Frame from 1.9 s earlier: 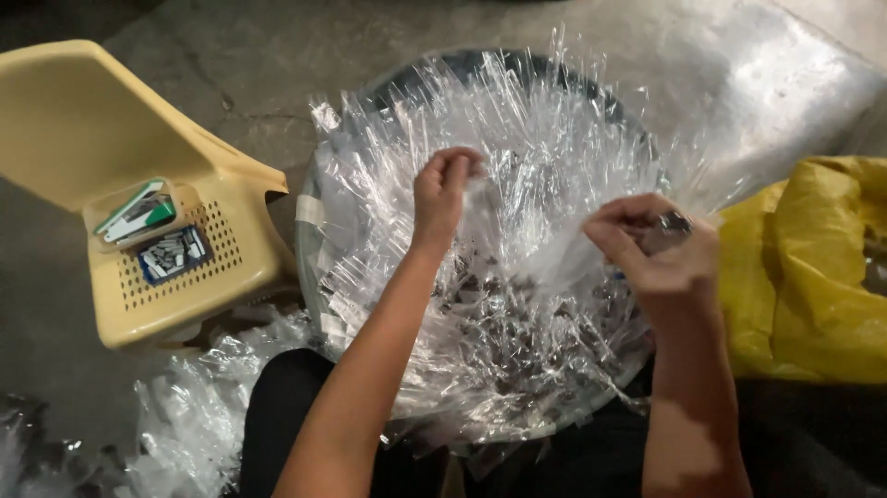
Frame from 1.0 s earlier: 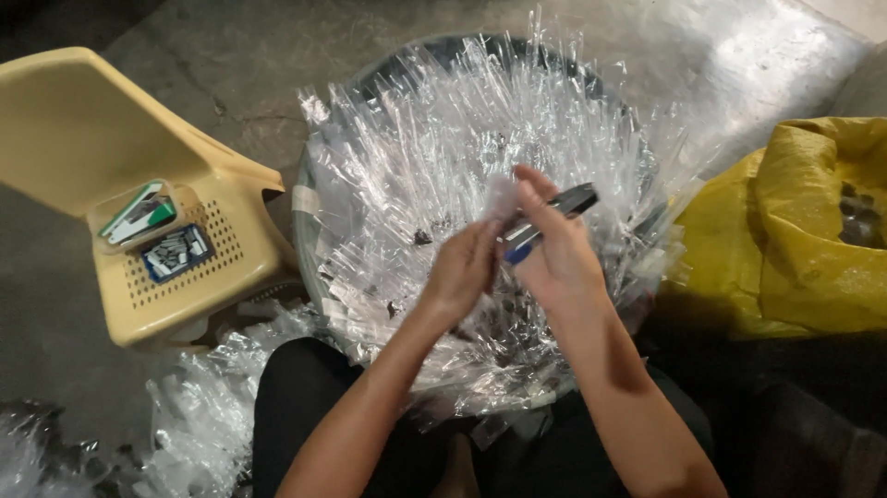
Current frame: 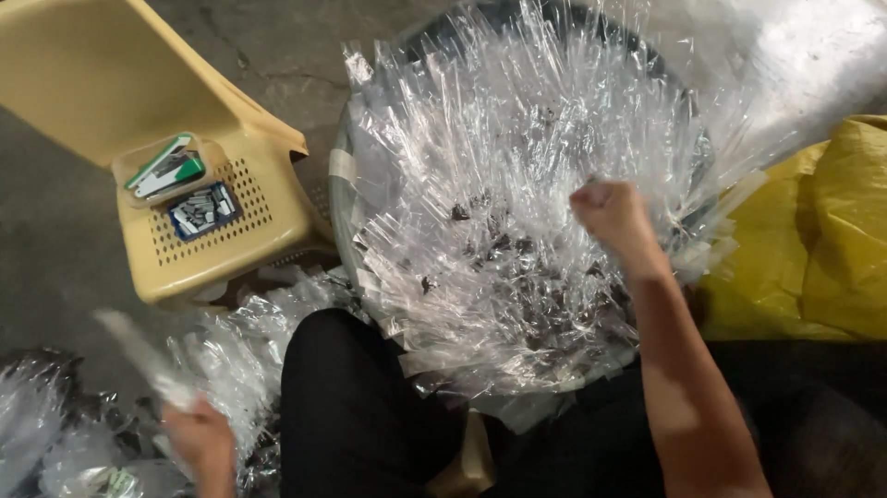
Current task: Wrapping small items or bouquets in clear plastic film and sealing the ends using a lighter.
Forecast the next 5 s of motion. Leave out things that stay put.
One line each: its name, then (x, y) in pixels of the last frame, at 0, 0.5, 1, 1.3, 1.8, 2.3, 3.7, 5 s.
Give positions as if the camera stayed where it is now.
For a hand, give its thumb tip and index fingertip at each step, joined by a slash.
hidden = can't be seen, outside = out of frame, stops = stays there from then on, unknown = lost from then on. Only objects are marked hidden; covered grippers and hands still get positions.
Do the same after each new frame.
blue and metal stapler: (596, 191) (639, 181) (723, 175) (677, 179) (660, 173) (671, 171) (649, 177) (631, 196)
bunch of clear plastic packets: hidden (568, 214) (614, 198) (560, 197) (571, 205) (574, 222) (572, 217) (556, 231)
left hand: (197, 402)/(186, 402) (295, 248)/(282, 233) (470, 156)/(480, 166) (499, 112)/(505, 108) (546, 196)/(549, 176) (538, 208)/(544, 150) (521, 235)/(533, 169) (482, 253)/(545, 207)
right hand: (573, 203)/(567, 203) (602, 188)/(599, 178) (654, 162)/(664, 163) (605, 174)/(614, 168) (614, 144)/(615, 142) (627, 155)/(614, 118) (611, 166)/(599, 149) (579, 207)/(561, 164)

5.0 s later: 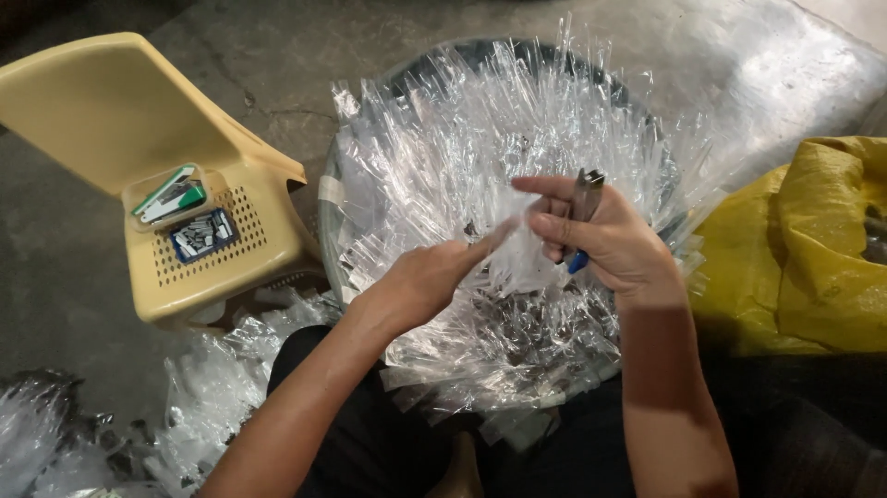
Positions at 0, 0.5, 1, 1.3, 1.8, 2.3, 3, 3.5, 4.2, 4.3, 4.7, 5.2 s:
blue and metal stapler: (583, 214) (613, 215) (554, 237) (564, 216) (584, 210) (533, 223) (698, 180) (673, 158) (753, 200) (712, 194) (624, 188) (633, 195)
bunch of clear plastic packets: (518, 249) (503, 240) (492, 282) (500, 261) (502, 247) (496, 270) (210, 416) hidden hidden hidden hidden hidden
bunch of clear plastic packets: hidden hidden hidden hidden hidden hidden hidden hidden (619, 222) (591, 222) (542, 220) (547, 230)
left hand: (452, 271)/(508, 227) (424, 193)/(454, 175) (468, 213)/(503, 169) (528, 281)/(526, 242) (500, 249)/(515, 282) (506, 270)/(511, 298) (259, 435)/(194, 430) (361, 254)/(354, 227) (559, 171)/(563, 165) (556, 164)/(552, 155) (560, 187)/(532, 162) (555, 202)/(555, 187)
right hand: (535, 226)/(521, 187) (546, 225)/(554, 215) (500, 258)/(489, 215) (493, 233)/(506, 225) (534, 194)/(538, 171) (530, 165)/(512, 223) (667, 175)/(671, 170) (642, 163)/(642, 161) (678, 189)/(685, 184) (642, 185)/(651, 176) (565, 182)/(563, 163) (571, 192)/(577, 184)

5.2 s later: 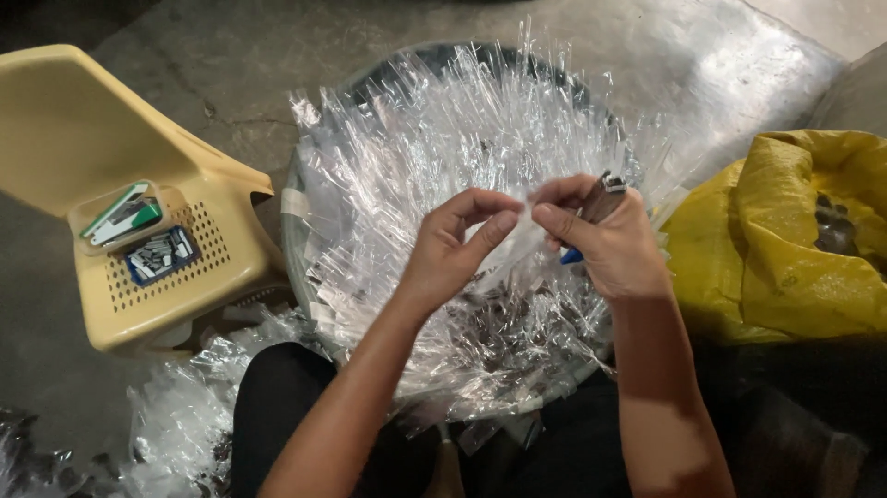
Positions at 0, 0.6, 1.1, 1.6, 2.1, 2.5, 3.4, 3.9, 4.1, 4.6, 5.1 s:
blue and metal stapler: (596, 210) (822, 232) (764, 228) (649, 222) (637, 235) (607, 260) (486, 289) (421, 312) (453, 271) (446, 356) (432, 331)
bunch of clear plastic packets: (513, 249) (678, 229) (646, 236) (554, 256) (533, 291) (494, 297) (418, 337) (390, 357) (392, 401) (117, 449) hidden
left hand: (518, 221)/(518, 205) (475, 231)/(482, 235) (474, 231)/(477, 235) (496, 223)/(502, 200) (474, 324)/(505, 294) (426, 283)/(449, 270) (421, 332)/(450, 354) (401, 346)/(416, 366) (414, 397)/(413, 407) (153, 462)/(125, 464) (387, 481)/(408, 471)
right hand: (535, 210)/(541, 201) (750, 197)/(750, 205) (701, 198)/(709, 197) (593, 221)/(593, 180) (587, 242)/(558, 194) (529, 268)/(542, 244) (415, 294)/(435, 285) (415, 255)/(395, 295) (427, 225)/(428, 278) (422, 342)/(434, 323) (413, 340)/(411, 334)

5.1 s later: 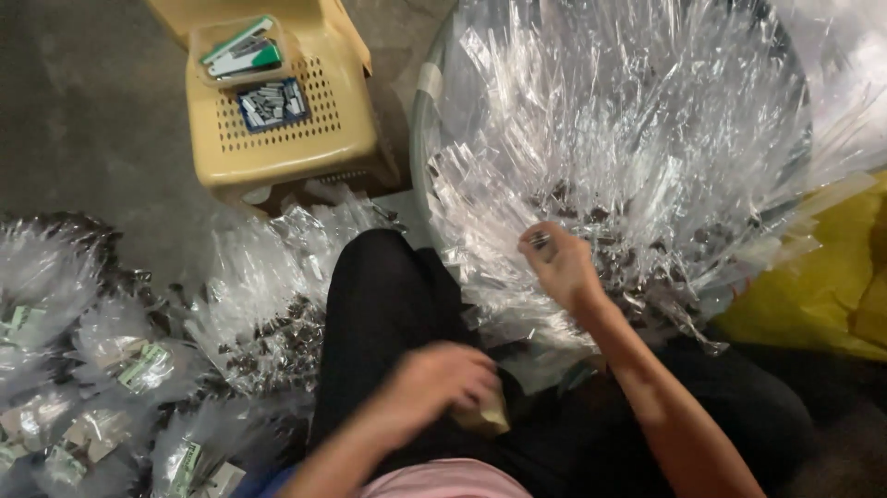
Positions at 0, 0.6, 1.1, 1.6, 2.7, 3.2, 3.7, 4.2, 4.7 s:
blue and metal stapler: (543, 246) (679, 221) (723, 202) (686, 193) (703, 195) (886, 207) (809, 219) (748, 205) (689, 178)
bunch of clear plastic packets: hidden (581, 231) (604, 208) (580, 219) (602, 205) (647, 199) (644, 213) (633, 208) (577, 208)
left hand: (477, 369)/(491, 367) (511, 205)/(514, 216) (587, 144)/(596, 113) (595, 152)/(597, 146) (580, 168)/(600, 177) (482, 236)/(479, 246) (466, 249)/(464, 256) (498, 144)/(482, 127) (580, 184)/(597, 177)
right hand: (520, 250)/(520, 243) (630, 205)/(635, 200) (665, 180)/(664, 161) (622, 179)/(628, 169) (624, 208)/(629, 148) (787, 160)/(806, 161) (722, 191)/(732, 194) (665, 188)/(674, 182) (626, 167)/(621, 155)

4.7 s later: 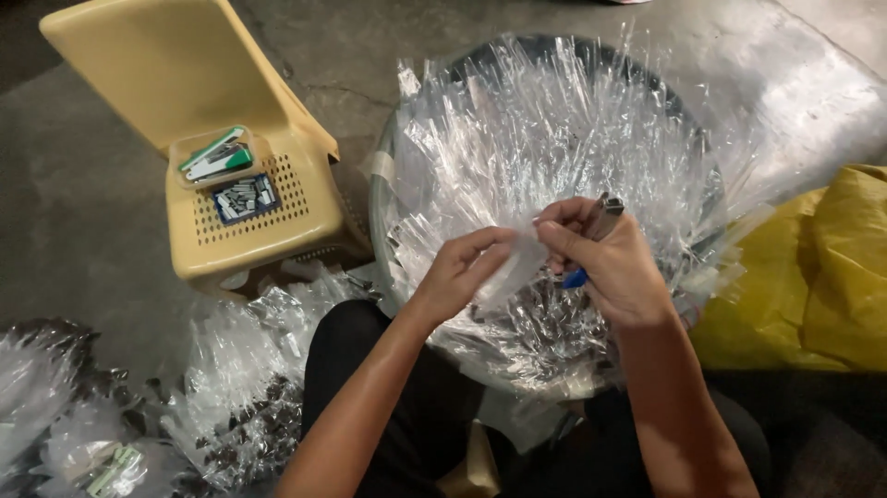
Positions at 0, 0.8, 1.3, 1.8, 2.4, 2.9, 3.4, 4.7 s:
blue and metal stapler: (596, 231) (541, 245) (607, 214) (494, 289) (531, 240) (596, 224) (600, 205) (561, 219)
bunch of clear plastic packets: (510, 266) (494, 287) (350, 342) (245, 382) hidden hidden hidden hidden
bunch of clear plastic packets: hidden hidden hidden hidden (501, 257) (507, 241) (504, 235) (492, 250)
left hand: (509, 245)/(525, 237) (503, 287)/(504, 311) (358, 358)/(367, 360) (274, 388)/(229, 392) (492, 254)/(490, 264) (473, 187)/(472, 186) (491, 207)/(488, 188) (502, 234)/(488, 192)
right hand: (542, 228)/(539, 218) (542, 197)/(510, 224) (604, 169)/(585, 199) (479, 295)/(480, 282) (515, 243)/(520, 241) (549, 225)/(546, 206) (537, 204)/(541, 177) (518, 205)/(514, 200)

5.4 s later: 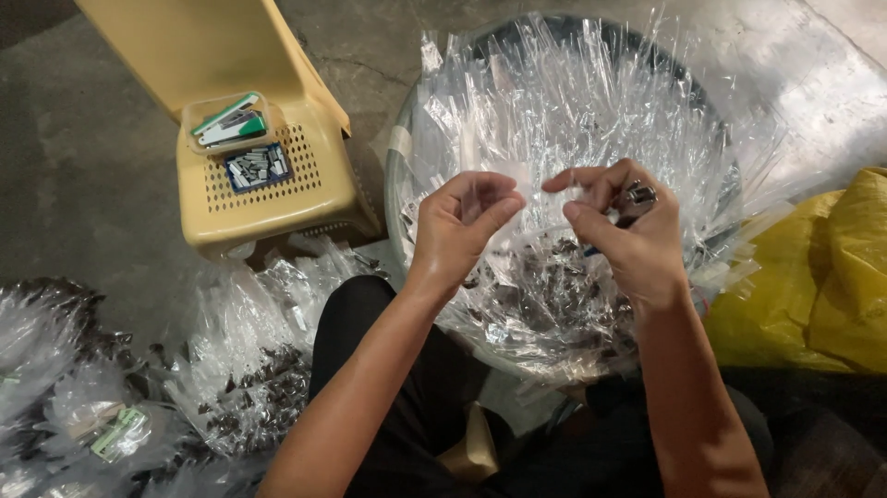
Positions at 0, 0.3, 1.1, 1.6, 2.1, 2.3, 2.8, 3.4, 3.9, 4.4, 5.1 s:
blue and metal stapler: (631, 208) (622, 215) (596, 217) (646, 219) (728, 222) (711, 225) (646, 218) (657, 215) (676, 227) (592, 229) (508, 286)
bunch of clear plastic packets: (534, 221) (526, 224) (520, 253) (566, 253) (611, 215) (602, 224) (566, 233) (577, 236) (580, 251) (541, 266) (233, 358)
left hand: (522, 202)/(510, 181) (518, 201)/(505, 179) (529, 216)/(534, 215) (560, 310)/(560, 321) (510, 226)/(486, 232) (509, 191)/(517, 199) (576, 210)/(575, 212) (540, 202)/(500, 122) (586, 245)/(583, 278) (550, 267)/(541, 289) (275, 369)/(213, 364)
right hand: (560, 205)/(579, 210) (564, 207)/(568, 199) (546, 210)/(550, 197) (592, 206)/(592, 212) (671, 211)/(668, 211) (655, 214)/(654, 211) (594, 217)/(598, 185) (600, 217)/(612, 205) (630, 201)/(641, 182) (601, 172)/(568, 218) (485, 294)/(481, 282)

